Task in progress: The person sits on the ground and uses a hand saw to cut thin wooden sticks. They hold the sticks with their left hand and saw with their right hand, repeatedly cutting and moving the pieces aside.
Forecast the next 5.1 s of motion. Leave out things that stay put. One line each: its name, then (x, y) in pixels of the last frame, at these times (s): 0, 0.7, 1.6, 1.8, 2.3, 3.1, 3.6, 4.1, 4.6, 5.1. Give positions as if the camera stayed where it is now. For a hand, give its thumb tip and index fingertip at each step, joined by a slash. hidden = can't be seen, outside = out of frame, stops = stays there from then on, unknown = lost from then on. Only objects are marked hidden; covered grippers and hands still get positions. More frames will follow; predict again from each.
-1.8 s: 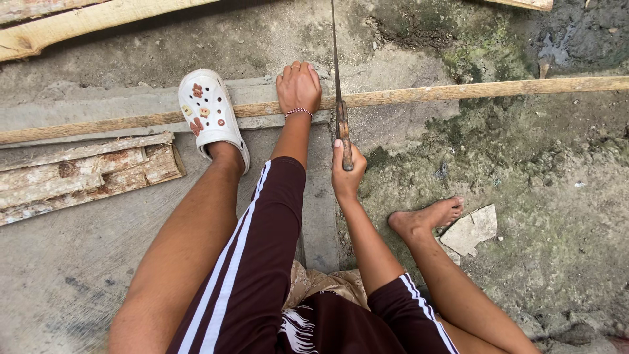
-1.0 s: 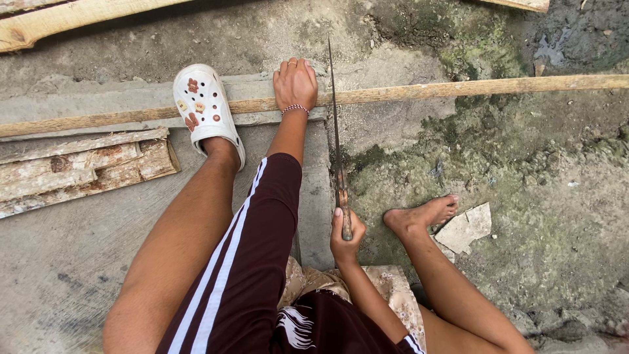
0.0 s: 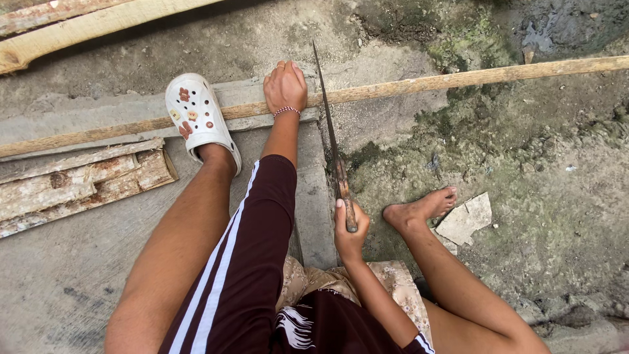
hand saw: (334, 148) (334, 143) (335, 140) (326, 97) (328, 104) (329, 98) (326, 101) (326, 98) (326, 101) (331, 124)
left hand: (293, 65)/(292, 69) (293, 65)/(294, 75) (293, 59)/(292, 79) stops
right hand: (339, 198)/(337, 215) (338, 193)/(339, 210) (339, 188)/(339, 204) (330, 147)/(332, 166) (331, 157)/(333, 173) (334, 156)/(335, 172) (329, 155)/(331, 172) (328, 151)/(332, 169) (331, 157)/(332, 172) (334, 171)/(334, 187)

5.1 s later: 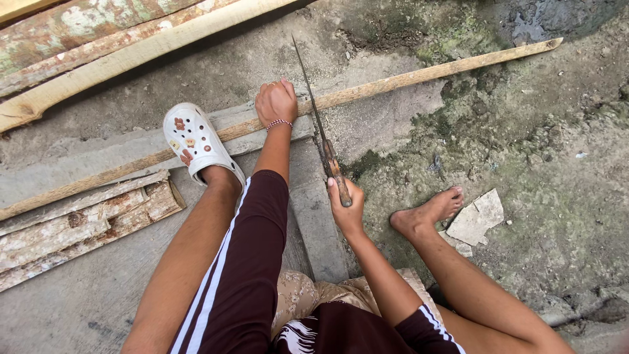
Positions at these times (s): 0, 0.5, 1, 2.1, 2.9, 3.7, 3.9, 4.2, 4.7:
hand saw: (321, 131) (324, 129) (355, 112) (512, 164) (537, 212) (402, 125) (391, 116) (378, 105) (391, 115)
long thin wooden stick: (265, 121) (154, 154) (151, 149) (126, 190) (126, 190) (126, 190) (126, 190) (126, 190) (123, 163)
short pale wooden offcut: hidden (439, 67) (439, 67) (487, 89) (276, 194) outside outside outside outside
left hand: (283, 76)/(285, 94) (282, 75)/(284, 93) (285, 68)/(284, 83) (375, 107)/(363, 94) (176, 213)/(156, 201) (72, 243)/(97, 238) (61, 228)/(78, 234) (88, 169)/(67, 179) (202, 138)/(204, 131)
right hand: (329, 176)/(331, 192) (338, 176)/(340, 192) (365, 175)/(363, 188) (487, 217)/(489, 217) (523, 250)/(506, 256) (416, 164)/(407, 168) (406, 153)/(397, 165) (395, 149)/(387, 162) (404, 157)/(394, 171)

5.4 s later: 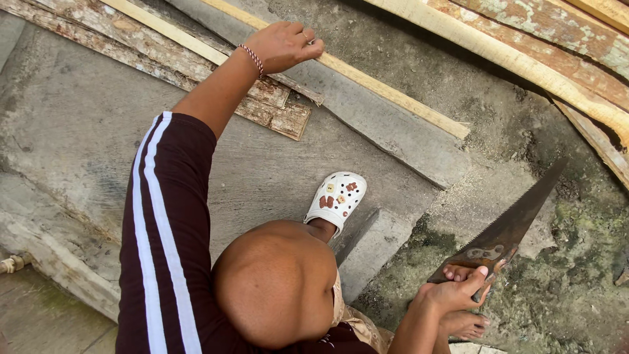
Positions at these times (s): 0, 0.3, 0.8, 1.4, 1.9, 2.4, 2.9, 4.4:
hand saw: (499, 238) (487, 222) (472, 218) (443, 198) (434, 190) (442, 213) (465, 266) (483, 318)
long thin wooden stick: (280, 34) (154, 33) (201, 62) stops
long knotted plank with bark on one side: (501, 57) (501, 57) (501, 57) (452, 11) (456, 19) (488, 39) (450, 120) (434, 175)
left hand: (301, 50)/(315, 45) (185, 51)/(187, 32) (321, 17)/(352, 18) (399, 42)/(423, 24) (398, 29)/(409, 16) (404, 46)/(418, 28) (434, 128)/(452, 110) (468, 189)/(450, 173)
right hand: (485, 270)/(472, 271) (473, 255)/(472, 250) (456, 257)/(447, 264) (417, 241)/(407, 250) (407, 232)/(396, 245) (413, 252)/(403, 261) (431, 300)/(420, 307) (449, 343)/(440, 347)

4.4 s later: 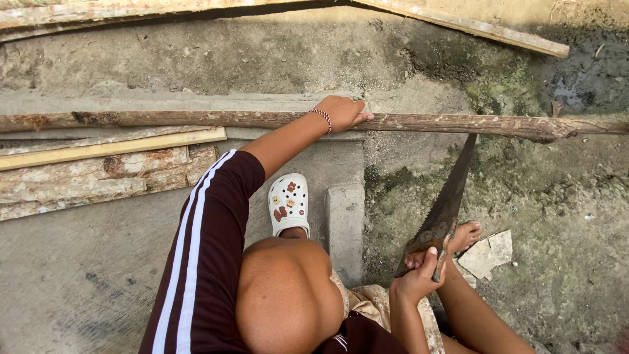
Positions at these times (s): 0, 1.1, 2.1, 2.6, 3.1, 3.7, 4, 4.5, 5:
hand saw: (444, 208) (475, 223) (404, 162) (402, 152) (408, 142) (397, 145) (395, 139) (399, 141) (400, 120)
long knotted plank with bark on one side: (329, 121) (343, 119) (349, 128) (349, 118) (342, 120) (344, 120) (338, 115) (346, 118) (345, 109)
left hand: (371, 117)/(353, 114) (321, 128)/(313, 108) (367, 91)/(352, 104) (371, 87)/(360, 104) (362, 92)/(349, 108) (363, 96)/(352, 104) (361, 112)/(353, 106) (370, 116)/(359, 107) (364, 116)/(351, 100)
right hand: (433, 248)/(429, 256) (437, 275)/(428, 274) (402, 221)/(395, 231) (404, 214)/(398, 223) (408, 211)/(402, 215) (400, 199)/(393, 212) (402, 199)/(397, 212) (403, 196)/(397, 210) (408, 170)/(403, 185)

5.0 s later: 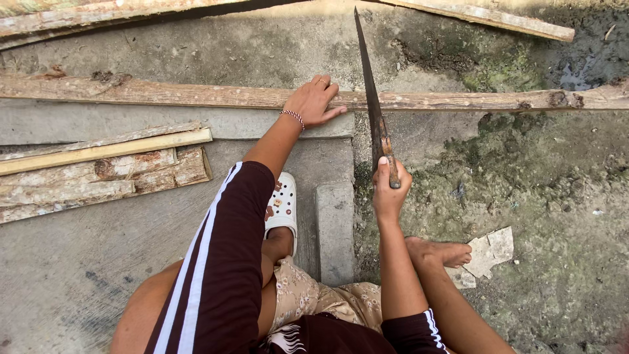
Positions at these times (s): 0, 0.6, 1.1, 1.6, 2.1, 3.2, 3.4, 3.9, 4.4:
hand saw: (374, 110) (375, 112) (371, 115) (363, 138) (365, 136) (364, 130) (365, 134) (362, 115) (363, 118)
long knotted plank with bark on one side: (319, 100) (319, 101) (304, 105) (314, 109) (317, 106) (311, 111) stops
left hand: (343, 108)/(331, 92) (342, 114)/(336, 87) (346, 106)/(336, 90) (339, 96)/(330, 77) (339, 86)/(323, 76) (326, 87)/(317, 80) stops
right hand: (383, 162)/(379, 178) (386, 166)/(381, 180) (389, 168)/(385, 181) (373, 183)/(368, 199) (384, 184)/(380, 201) (374, 185)/(372, 203) (373, 185)/(371, 203) (373, 172)/(371, 191) (374, 168)/(371, 187)

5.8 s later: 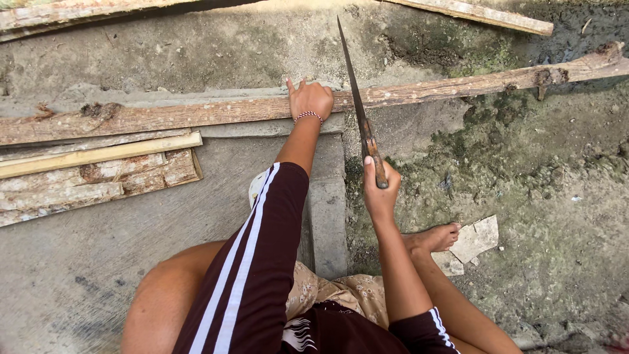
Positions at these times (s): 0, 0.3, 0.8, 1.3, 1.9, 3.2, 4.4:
hand saw: (360, 110) (360, 108) (360, 101) (359, 115) (363, 147) (358, 116) (360, 98)
left hand: (324, 87)/(317, 102) (323, 86)/(317, 96) (326, 82)/(321, 95) (325, 83)/(318, 96) (325, 84)/(316, 91) (322, 82)/(315, 86) (327, 81)/(318, 93)
right hand: (369, 164)/(370, 183) (371, 159)/(369, 178) (369, 152)/(367, 170) (366, 168)/(367, 188) (366, 199)/(364, 216) (364, 169)/(365, 187) (369, 149)/(367, 169)

